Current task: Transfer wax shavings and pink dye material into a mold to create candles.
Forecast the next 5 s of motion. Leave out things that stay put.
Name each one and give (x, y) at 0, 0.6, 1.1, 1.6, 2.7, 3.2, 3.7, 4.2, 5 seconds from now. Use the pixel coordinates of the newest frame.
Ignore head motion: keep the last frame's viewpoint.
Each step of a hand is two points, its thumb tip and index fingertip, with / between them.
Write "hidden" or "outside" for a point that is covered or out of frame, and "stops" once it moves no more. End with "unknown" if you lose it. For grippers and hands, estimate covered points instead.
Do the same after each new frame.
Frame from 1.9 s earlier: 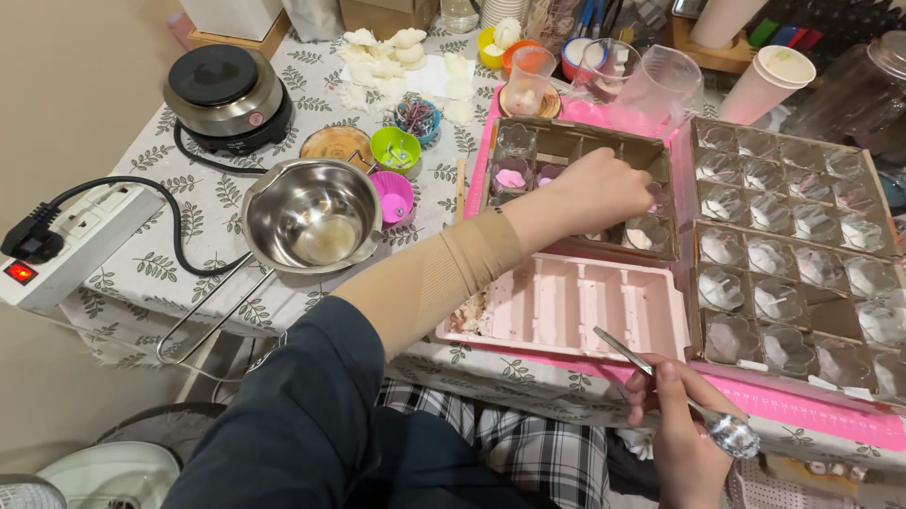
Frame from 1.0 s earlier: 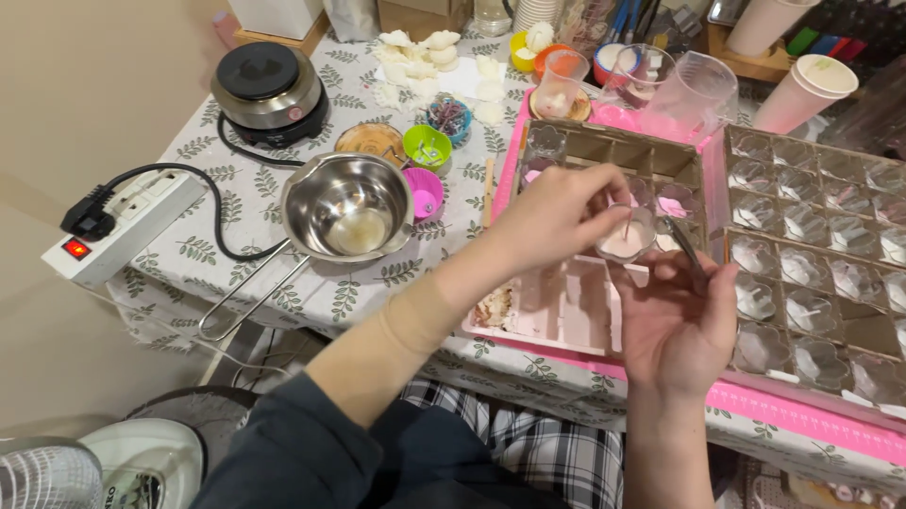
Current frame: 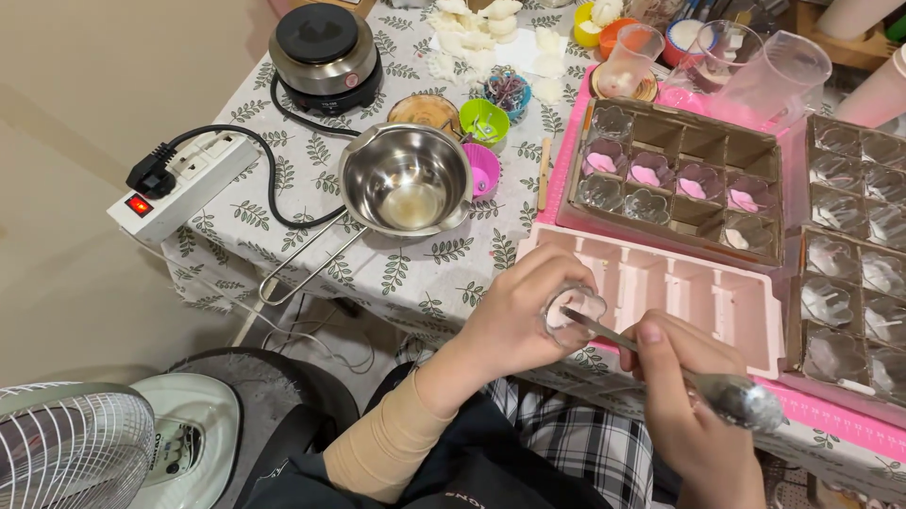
small flower-shaped glass candle cup: (573, 314) (574, 310) (585, 322) (586, 328) (573, 316) (581, 341) (575, 334) (598, 327) (577, 328)
metal spoon: (668, 368) (673, 352) (676, 355) (625, 352) (623, 324) (624, 341) (621, 334) (644, 322) (625, 324)
left hand: (602, 328)/(584, 288) (592, 327)/(582, 282) (598, 342)/(593, 297) (605, 337)/(593, 303) (597, 316)/(580, 283) (579, 372)/(611, 299) (593, 352)/(593, 320) (613, 373)/(619, 281) (607, 334)/(597, 300)
right hand: (654, 322)/(644, 364) (621, 310)/(681, 271) (878, 392)/(740, 401) (760, 355)/(703, 407) (754, 290)/(723, 339) (770, 283)/(747, 345) (760, 285)/(725, 342) (794, 246)/(764, 318) (766, 276)/(732, 336)

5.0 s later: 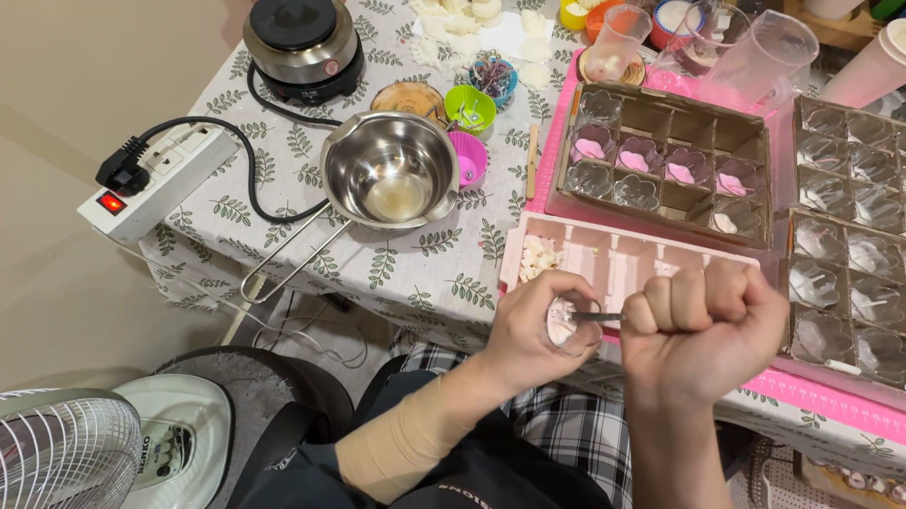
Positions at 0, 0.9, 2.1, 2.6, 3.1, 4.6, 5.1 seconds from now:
small flower-shaped glass candle cup: (569, 322) (570, 324) (565, 313) (574, 301) (580, 307) (580, 318) (592, 343)
metal spoon: (617, 317) (623, 338) (608, 310) (606, 319) (603, 316) (609, 323) (620, 319)
left hand: (599, 327)/(588, 293) (594, 346)/(591, 299) (590, 327)/(585, 288) (602, 307)/(586, 269) (607, 316)/(591, 274) (604, 344)/(606, 306) (599, 372)/(614, 330)
right hand: (758, 266)/(724, 327) (804, 310)/(760, 371) (735, 238)/(715, 293) (785, 321)/(713, 370) (747, 384)/(691, 411) (782, 382)/(747, 405) (766, 246)/(739, 316)

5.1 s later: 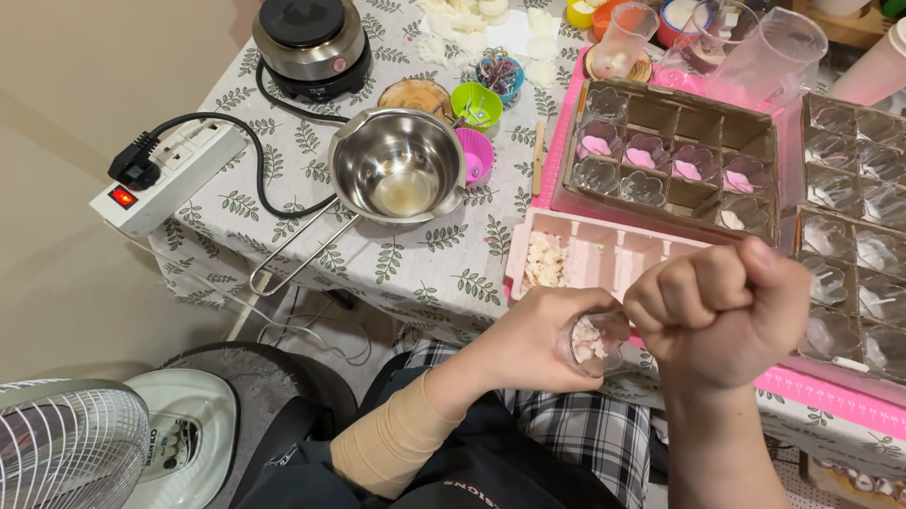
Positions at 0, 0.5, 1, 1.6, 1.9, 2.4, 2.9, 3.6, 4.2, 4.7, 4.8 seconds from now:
small flower-shaped glass candle cup: (595, 341) (586, 325) (588, 281) (577, 300) (584, 308) (578, 301) (582, 300) (582, 304) (585, 320) (577, 308) (586, 311)
metal spoon: (623, 317) (609, 298) (619, 275) (593, 296) (606, 290) (611, 301) (669, 315) (608, 312) (616, 300) (622, 327) (613, 327)
left hand: (602, 369)/(616, 328) (598, 352)/(606, 305) (602, 317)/(607, 250) (604, 314)/(598, 276) (604, 312)/(600, 281) (606, 305)/(594, 269) (603, 324)/(586, 261) (609, 316)/(598, 274) (612, 326)/(603, 282) (603, 325)/(581, 262) (609, 323)/(598, 270)
right hand: (767, 244)/(741, 313) (728, 207)/(718, 280) (795, 254)/(738, 310) (696, 326)/(671, 366) (738, 231)/(713, 297) (760, 340)/(722, 378) (892, 363)/(727, 374) (758, 386)/(698, 414) (775, 225)/(745, 291) (774, 447)/(708, 452) (709, 466)/(658, 445)

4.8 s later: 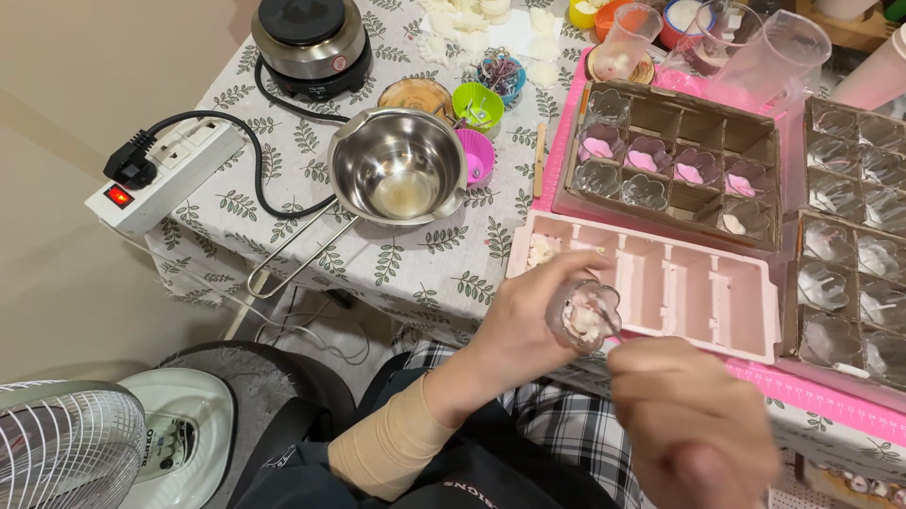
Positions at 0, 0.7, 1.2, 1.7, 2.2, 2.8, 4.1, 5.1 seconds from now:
small flower-shaped glass candle cup: (585, 314) (577, 312) (577, 302) (581, 297) (578, 305) (572, 311) (574, 294) (565, 299)
metal spoon: (613, 331) (609, 305) (634, 304) (591, 319) (622, 327) (622, 296) (629, 315) (596, 304)
left hand: (607, 326)/(597, 273) (599, 320)/(594, 283) (607, 321)/(598, 276) (609, 312)/(601, 269) (613, 316)/(592, 274) (601, 316)/(584, 278) (599, 309)/(584, 253) (600, 310)/(569, 258)
right hand: (709, 473)/(657, 449) (761, 291)/(716, 349) (841, 308)/(761, 354) (700, 430)/(659, 431) (747, 476)/(687, 469) (800, 254)/(743, 321) (847, 406)/(764, 421) (736, 369)/(707, 383)

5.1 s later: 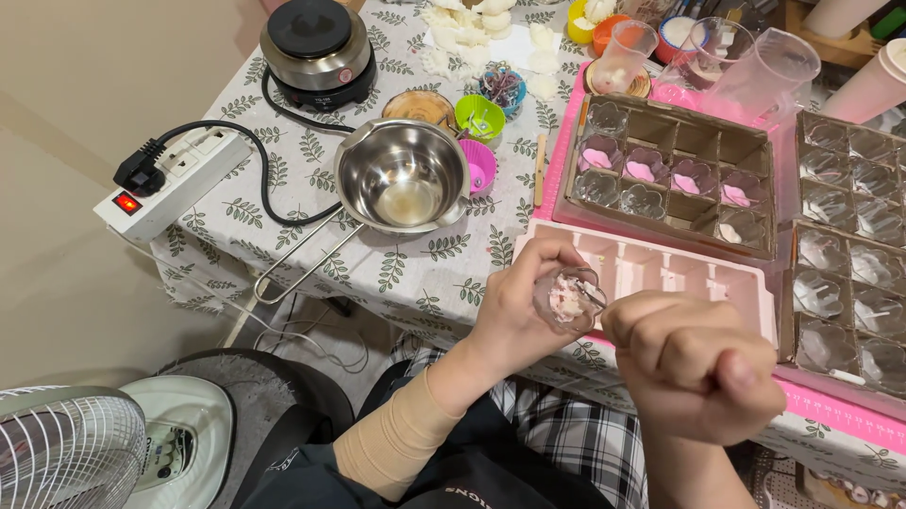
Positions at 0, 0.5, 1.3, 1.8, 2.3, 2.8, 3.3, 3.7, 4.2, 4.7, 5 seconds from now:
small flower-shaped glass candle cup: (568, 298) (571, 292) (564, 296) (565, 285) (553, 239) (545, 254) (545, 258) (549, 257) (548, 235) (552, 228) (552, 236)
metal spoon: (599, 303) (608, 286) (591, 290) (607, 265) (623, 240) (602, 264) (608, 273) (605, 284) (593, 275) (602, 244) (587, 256)
left hand: (602, 309)/(572, 258) (599, 314)/(577, 247) (592, 308)/(571, 252) (593, 297)/(578, 242) (537, 255)/(573, 213) (538, 244)/(565, 233) (545, 246)/(561, 235) (546, 244)/(565, 232) (561, 237)/(568, 211) (533, 237)/(572, 205) (535, 235)/(572, 205)
right hand: (736, 365)/(707, 380) (776, 273)/(716, 324) (742, 292)/(697, 337) (672, 322)/(644, 361) (693, 219)/(635, 239) (609, 275)/(608, 262) (618, 286)/(617, 274) (617, 299)/(617, 288) (604, 296)/(605, 282) (612, 268)/(616, 257) (601, 281)/(593, 263)

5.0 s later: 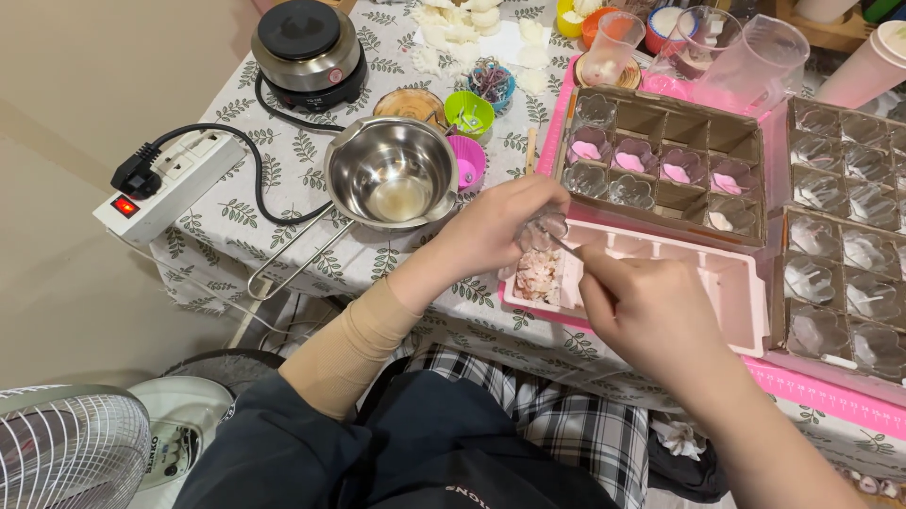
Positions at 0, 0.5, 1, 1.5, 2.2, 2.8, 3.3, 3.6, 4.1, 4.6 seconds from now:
small flower-shaped glass candle cup: (541, 233) (537, 220) (538, 217) (543, 235) (541, 232) (542, 249) (553, 235) (554, 234) (556, 238) (552, 258)
metal spoon: (575, 253) (570, 261) (595, 255) (566, 271) (616, 262) (575, 284) (603, 283) (604, 275) (614, 263) (591, 257)
left hand: (524, 233)/(559, 202) (546, 225)/(556, 195) (541, 220)/(551, 181) (530, 242)/(560, 204) (522, 243)/(551, 202) (525, 262)/(555, 232) (548, 238)/(574, 215) (553, 238)/(574, 212) (559, 244)/(579, 216) (550, 255)/(579, 237)
right hand: (589, 277)/(580, 260) (588, 276)/(575, 252) (617, 270)/(604, 251) (583, 303)/(576, 278) (645, 280)/(635, 257) (600, 313)/(584, 282) (630, 302)/(612, 281) (637, 297)/(617, 274) (650, 286)/(632, 263) (626, 286)/(604, 258)

